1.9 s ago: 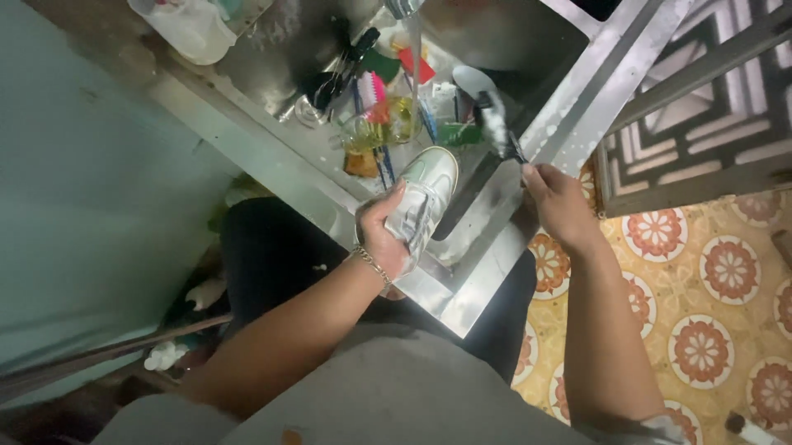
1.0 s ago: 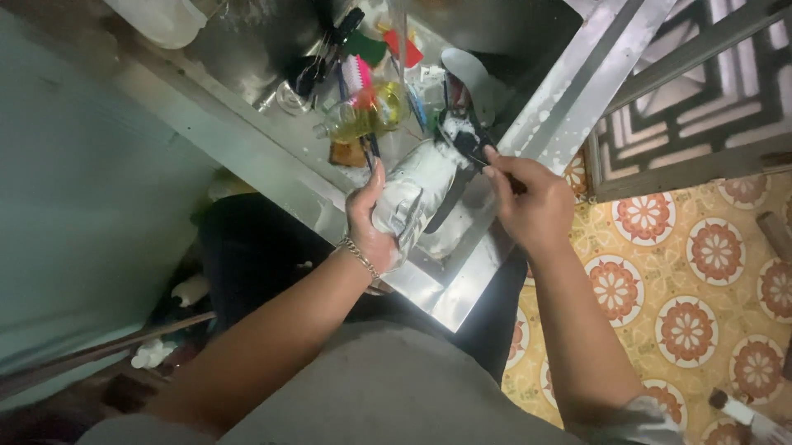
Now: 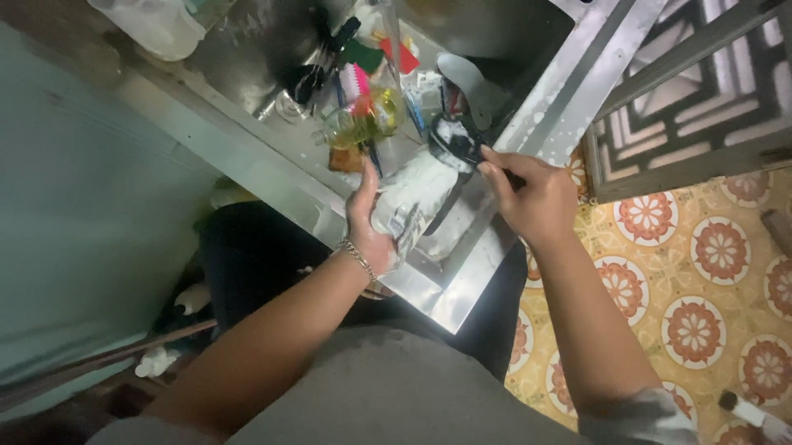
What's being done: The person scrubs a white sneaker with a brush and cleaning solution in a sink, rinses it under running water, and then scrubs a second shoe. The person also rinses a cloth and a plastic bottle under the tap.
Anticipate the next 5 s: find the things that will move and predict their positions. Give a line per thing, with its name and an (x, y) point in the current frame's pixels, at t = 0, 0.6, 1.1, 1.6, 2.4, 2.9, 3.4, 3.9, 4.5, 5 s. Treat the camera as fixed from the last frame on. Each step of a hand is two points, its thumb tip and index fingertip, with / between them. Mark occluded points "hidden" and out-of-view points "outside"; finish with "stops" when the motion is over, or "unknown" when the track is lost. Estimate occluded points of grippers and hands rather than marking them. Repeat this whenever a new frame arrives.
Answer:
white sneaker: (415, 198) (422, 203) (421, 201) (426, 203) (425, 215) (424, 207) (418, 191) (368, 74) (394, 68) (400, 74)
black scrubbing brush: (463, 146) (469, 159) (432, 189) (478, 158) (449, 193) (474, 187) (416, 211) (413, 187) (407, 172) (407, 172)
light blue insole: (468, 84) (468, 84) (468, 84) (468, 84) (468, 84) (468, 84) (468, 84) (468, 84) (461, 63) (455, 67)
left hand: (361, 159)/(413, 164) (374, 168)/(409, 183) (386, 176)/(423, 176) (390, 178)/(426, 179) (434, 195)/(428, 241) (384, 167)/(425, 177) (353, 161)/(410, 162) (314, 45)/(357, 42) (346, 37)/(374, 32) (374, 97)/(390, 66)
right hand: (477, 173)/(481, 174) (482, 180)/(489, 179) (459, 200)/(468, 203) (483, 187)/(490, 190) (473, 213)/(477, 214) (482, 221)/(486, 224) (449, 232)/(453, 232) (438, 193)/(439, 200) (463, 87)/(479, 82) (453, 92)/(462, 81)

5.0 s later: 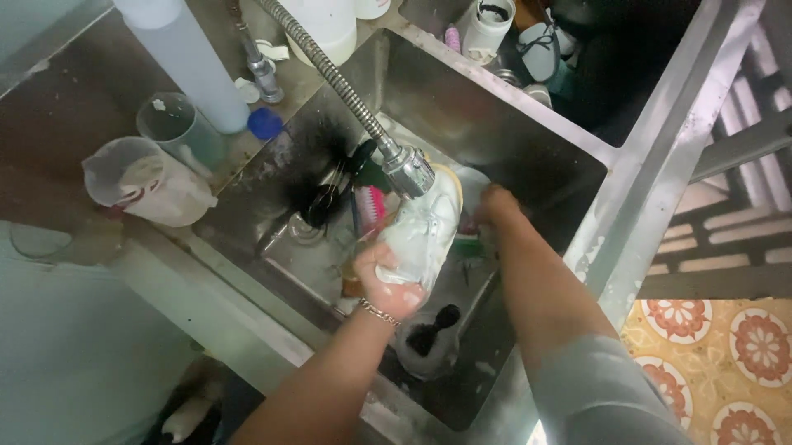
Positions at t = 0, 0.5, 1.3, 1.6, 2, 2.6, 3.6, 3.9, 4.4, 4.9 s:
white sneaker: (423, 230) (428, 204) (437, 221) (430, 235) (427, 220) (406, 192) (402, 186) (398, 190) (434, 227) (435, 219)
light blue insole: (474, 192) (453, 264) (462, 266) (465, 275) (459, 272) (509, 205) (438, 241) (512, 204) (502, 179) (548, 206)
left hand: (395, 257)/(411, 218) (398, 213)/(416, 190) (422, 192)/(417, 197) (414, 190)/(410, 147) (404, 193)/(411, 185) (374, 151)/(414, 154) (382, 149)/(393, 159) (378, 142)/(389, 157) (423, 198)/(432, 210) (433, 186)/(438, 194)
right hand: (473, 218)/(481, 203) (447, 259)/(435, 225) (443, 239)/(451, 234) (436, 250)/(443, 239) (441, 246)/(437, 228) (505, 207)/(545, 171) (451, 255)/(435, 226) (489, 224)/(508, 186) (487, 210)/(491, 205) (518, 212)/(572, 168)

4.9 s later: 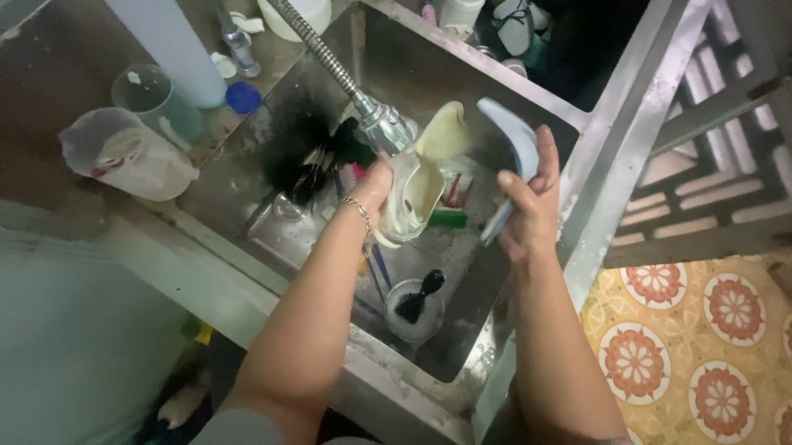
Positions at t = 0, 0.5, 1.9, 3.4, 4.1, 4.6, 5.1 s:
white sneaker: (415, 185) (389, 171) (412, 183) (406, 191) (393, 184) (398, 183) (377, 170)
light blue insole: (520, 163) (436, 219) hidden hidden hidden hidden hidden
left hand: (410, 151)/(417, 162) (354, 118)/(390, 143) (409, 164)/(415, 166) (389, 145)/(400, 151) (390, 186)/(394, 157) (390, 193)/(393, 158) (373, 178)/(366, 115)
right hand: (491, 171)/(542, 128) (434, 215)/(420, 210) (410, 209)/(406, 157) (412, 195)/(421, 195) (426, 177)/(405, 179) (389, 175)/(402, 179) (376, 158)/(381, 162)

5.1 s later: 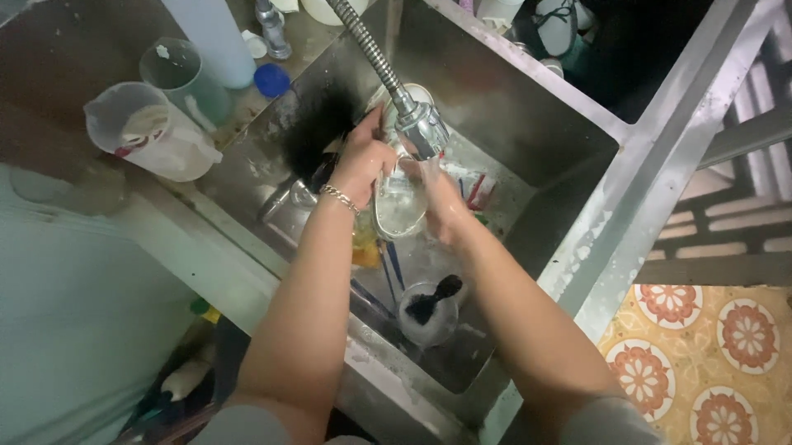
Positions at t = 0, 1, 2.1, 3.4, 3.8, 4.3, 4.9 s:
white sneaker: (402, 171) (484, 166) (520, 156) (539, 156) (543, 157) (520, 174) (635, 168)
left hand: (398, 180)/(396, 112) (475, 204)/(447, 187) (466, 182)/(460, 174) (466, 171)/(472, 164) (468, 177)/(470, 171) (471, 184)/(478, 152) (446, 180)/(435, 171)
right hand: (402, 159)/(405, 162) (468, 182)/(495, 177) (510, 173)/(521, 153) (525, 174)/(559, 156) (527, 175)/(564, 160) (510, 204)/(559, 177) (642, 168)/(664, 194)

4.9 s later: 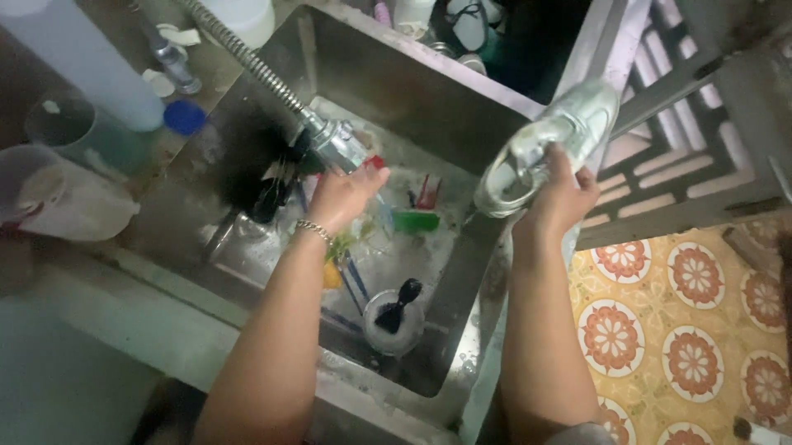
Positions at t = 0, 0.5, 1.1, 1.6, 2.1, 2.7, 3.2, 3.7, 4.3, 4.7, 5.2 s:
white sneaker: (548, 146) (580, 175) (574, 183) stops
white shoelaces: (59, 198) (59, 198) (59, 198) (59, 198) (59, 198) (59, 198) (40, 214) (20, 175) outside (292, 145) (355, 290)
red and white toothbrush: (22, 218) (22, 218) (22, 218) (22, 218) (22, 218) (41, 171) (55, 154) (125, 130) (229, 23) (439, 111) (400, 232)
left hand: (381, 187)/(369, 180) (383, 169)/(367, 196) (290, 213)/(280, 210) (194, 272)/(192, 274) (160, 268)/(126, 257) (157, 279)/(110, 240) (155, 277)/(109, 239) (150, 280)/(107, 243) (148, 276)/(124, 251) (157, 275)/(139, 252) (157, 269)/(136, 248)
right hand: (553, 145)/(579, 165) (597, 163)/(604, 175) (500, 225)/(501, 216) (346, 179)/(353, 179) (26, 235)/outside outside outside/(8, 149) (135, 99)/(127, 107) (258, 51)/(236, 47) (485, 145)/(474, 143) (395, 245)/(392, 236)

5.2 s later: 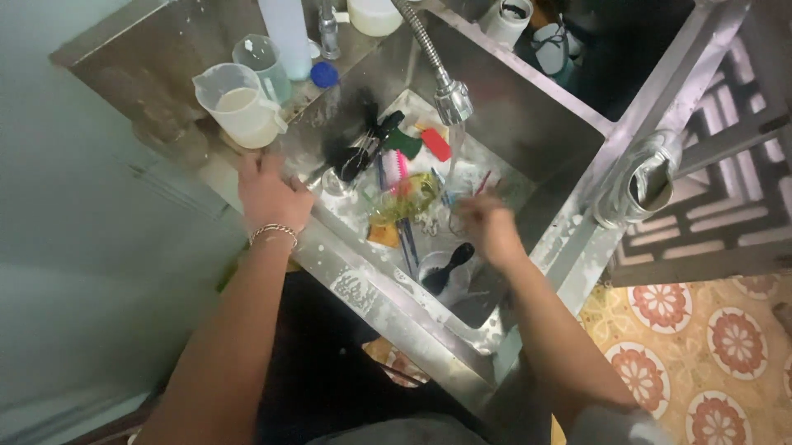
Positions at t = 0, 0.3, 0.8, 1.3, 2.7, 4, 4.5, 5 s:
white shoelaces: (433, 220) (433, 220) (433, 220) (433, 224) (490, 148) (479, 140) (457, 118) (480, 114)
red and white toothbrush: (464, 208) (483, 196) (509, 180) stops
left hand: (293, 176)/(281, 158) (292, 174)/(282, 163) (292, 175)/(283, 165) (293, 177)/(283, 168) (403, 199)/(405, 172) (465, 162)/(462, 137) (431, 143)/(437, 132) (461, 157)/(454, 134)
right hand: (468, 205)/(465, 199) (492, 191)/(489, 185) (439, 204)/(444, 199) (427, 230)/(436, 216) (453, 148)/(447, 153) (455, 160)/(445, 159) (450, 156)/(440, 150) (468, 144)/(459, 136)

